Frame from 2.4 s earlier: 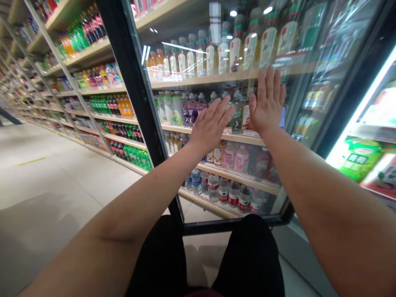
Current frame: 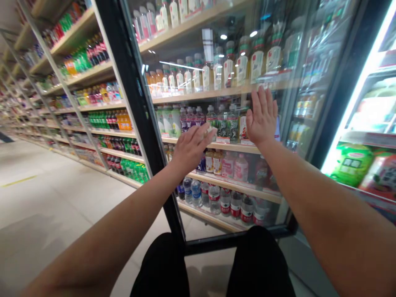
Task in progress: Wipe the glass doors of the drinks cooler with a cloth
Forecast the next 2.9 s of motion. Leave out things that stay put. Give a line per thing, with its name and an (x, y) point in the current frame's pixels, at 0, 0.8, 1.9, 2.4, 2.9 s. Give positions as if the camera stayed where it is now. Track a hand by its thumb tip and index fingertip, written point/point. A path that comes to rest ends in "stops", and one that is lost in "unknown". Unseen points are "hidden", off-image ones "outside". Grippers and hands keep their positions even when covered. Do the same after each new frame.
small crumpled white cloth: (211, 132) (221, 141) (222, 109) (231, 95) (223, 122)
left hand: (201, 146)/(216, 134) (208, 151)/(224, 140) (202, 118)/(201, 94) (204, 118)/(201, 92) (220, 134)/(229, 121)
right hand: (248, 112)/(251, 92) (248, 113)/(250, 93) (230, 123)/(214, 112) (237, 107)/(224, 98) (222, 128)/(233, 96)

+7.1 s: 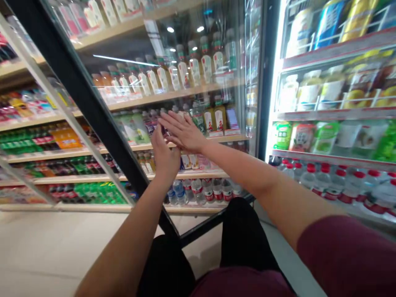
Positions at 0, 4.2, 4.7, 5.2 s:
small crumpled white cloth: (169, 138) hidden (203, 120) (197, 115)

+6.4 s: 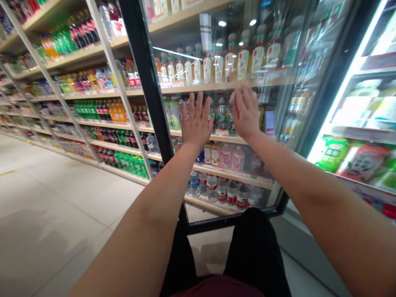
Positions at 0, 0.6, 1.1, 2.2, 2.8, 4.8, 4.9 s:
small crumpled white cloth: (234, 99) (230, 97) (227, 104) (230, 100) (247, 91) hidden (276, 88)
right hand: (238, 105)/(234, 87) (232, 109)/(223, 94) (232, 107)/(225, 92) (235, 106)/(227, 91) (249, 99)/(244, 85) unknown

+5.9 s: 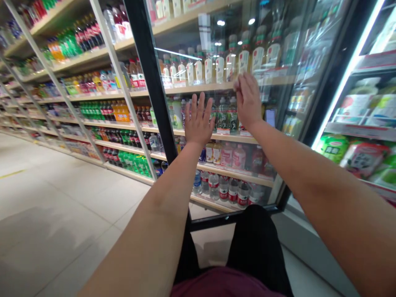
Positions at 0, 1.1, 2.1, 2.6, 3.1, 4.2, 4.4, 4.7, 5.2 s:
small crumpled white cloth: (237, 86) (223, 96) (230, 100) (243, 94) (245, 104) (268, 106) (271, 102) (278, 104) (292, 106)
right hand: (241, 91)/(236, 75) (226, 102)/(217, 93) (233, 103)/(224, 96) (246, 97)/(239, 91) (248, 104)/(242, 99) (272, 105)/(265, 97) (274, 105)/(268, 97) (280, 108)/(276, 98) (291, 110)/(282, 106)

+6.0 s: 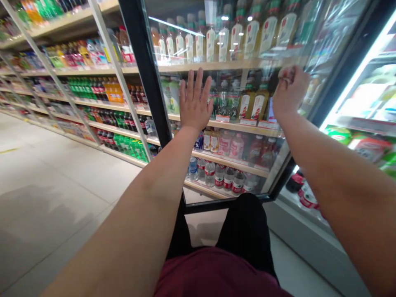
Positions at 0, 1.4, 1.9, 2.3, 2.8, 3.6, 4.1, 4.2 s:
small crumpled white cloth: (284, 75) (223, 71) (222, 75) (227, 83) (235, 94) (254, 94) (240, 95) (233, 103)
right hand: (281, 83)/(280, 75) (228, 76)/(219, 77) (228, 81)/(219, 77) (233, 86)/(224, 81) (239, 92)/(231, 88) (258, 97)/(250, 91) (246, 101)/(237, 92) (240, 104)/(230, 97)

